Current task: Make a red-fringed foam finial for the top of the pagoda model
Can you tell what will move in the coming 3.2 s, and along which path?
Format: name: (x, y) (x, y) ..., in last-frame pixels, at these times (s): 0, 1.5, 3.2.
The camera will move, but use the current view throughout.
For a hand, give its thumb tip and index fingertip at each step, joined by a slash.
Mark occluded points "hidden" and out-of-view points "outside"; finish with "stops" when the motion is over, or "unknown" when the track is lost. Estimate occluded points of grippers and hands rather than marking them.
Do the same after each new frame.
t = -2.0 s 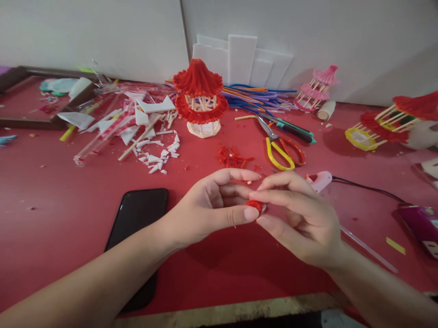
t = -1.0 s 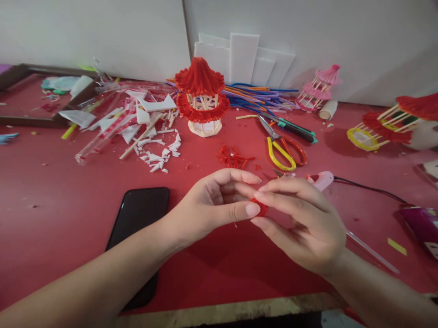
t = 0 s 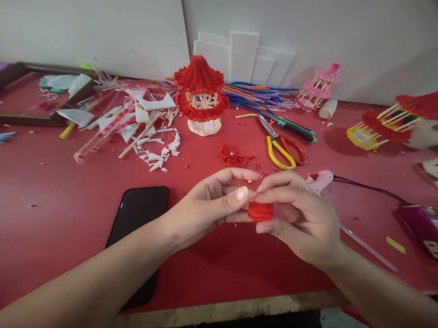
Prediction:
red-fringed white foam finial: (261, 211) (287, 181) (237, 184)
left hand: (256, 198)/(260, 181) (248, 214)/(249, 218) (233, 179)/(239, 172)
right hand: (255, 225)/(256, 203) (284, 187)/(283, 171) (324, 174)/(306, 163)

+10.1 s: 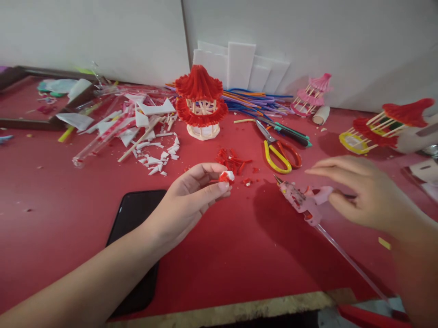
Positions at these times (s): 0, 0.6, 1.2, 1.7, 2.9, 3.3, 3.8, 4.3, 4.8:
red-fringed white foam finial: (227, 178) (231, 183) (238, 192) (239, 194) (244, 196) stops
short red pipe cleaner piece: hidden (249, 162) (253, 194) (248, 200) (253, 187) (251, 189) (244, 201) (259, 186) (280, 171)
left hand: (229, 185)/(225, 174) (228, 183)/(225, 177) (236, 194)/(237, 185) (240, 197)/(236, 191) (216, 180)/(223, 184) (235, 194)/(232, 195) (242, 198)/(237, 202) (182, 158)/(175, 175) (246, 203)/(239, 195)
right hand: (325, 186)/(305, 175) (253, 163)/(250, 165) (262, 199)/(259, 196) (260, 205)/(255, 206) (261, 195)/(260, 194) (260, 195)/(258, 195) (254, 205)/(247, 206) (270, 190)/(265, 191) (293, 176)/(290, 175)

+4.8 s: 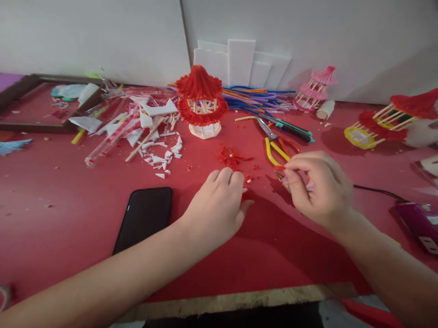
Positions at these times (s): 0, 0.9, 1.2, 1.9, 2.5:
red-fringed white foam finial: (245, 191) (234, 192) (229, 194) (230, 192) (232, 191)
short red pipe cleaner piece: (279, 168) (318, 168) (282, 196) (267, 194) hidden
left hand: (246, 199)/(240, 192) (225, 194)/(229, 191) (223, 198)/(232, 192) (221, 198)/(233, 194) (233, 195)/(234, 188)
right hand: (292, 173)/(288, 171) (323, 175)/(321, 174) (294, 199)/(289, 198) (272, 194)/(264, 194) (311, 179)/(294, 169)

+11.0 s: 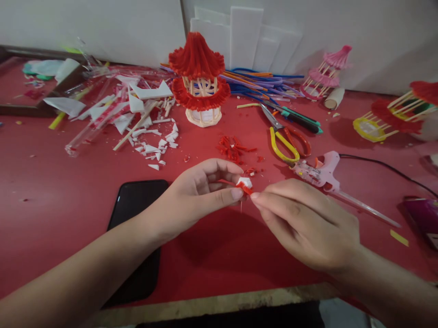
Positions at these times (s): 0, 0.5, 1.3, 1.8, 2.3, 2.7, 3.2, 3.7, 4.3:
red-fringed white foam finial: (244, 186) (245, 188) (244, 193) (247, 195) (250, 199) (250, 203) (250, 204) (249, 233) (247, 250)
short red pipe cleaner piece: (246, 190) (247, 193) (253, 203) (252, 204) (253, 207) (253, 211) (251, 212) (248, 243) (245, 261)
left hand: (246, 193)/(244, 177) (246, 196)/(244, 184) (246, 203)/(243, 187) (248, 209)/(249, 189) (249, 211)/(254, 191) (250, 214)/(256, 194) (251, 213)/(255, 193) (242, 241)/(260, 220) (238, 262)/(260, 237)
right hand: (267, 202)/(251, 204) (269, 205)/(252, 205) (264, 210)/(262, 207) (263, 204)/(267, 211) (260, 205)/(265, 208) (259, 216)/(265, 211) (259, 216)/(265, 209) (255, 235)/(266, 225) (249, 251)/(264, 242)

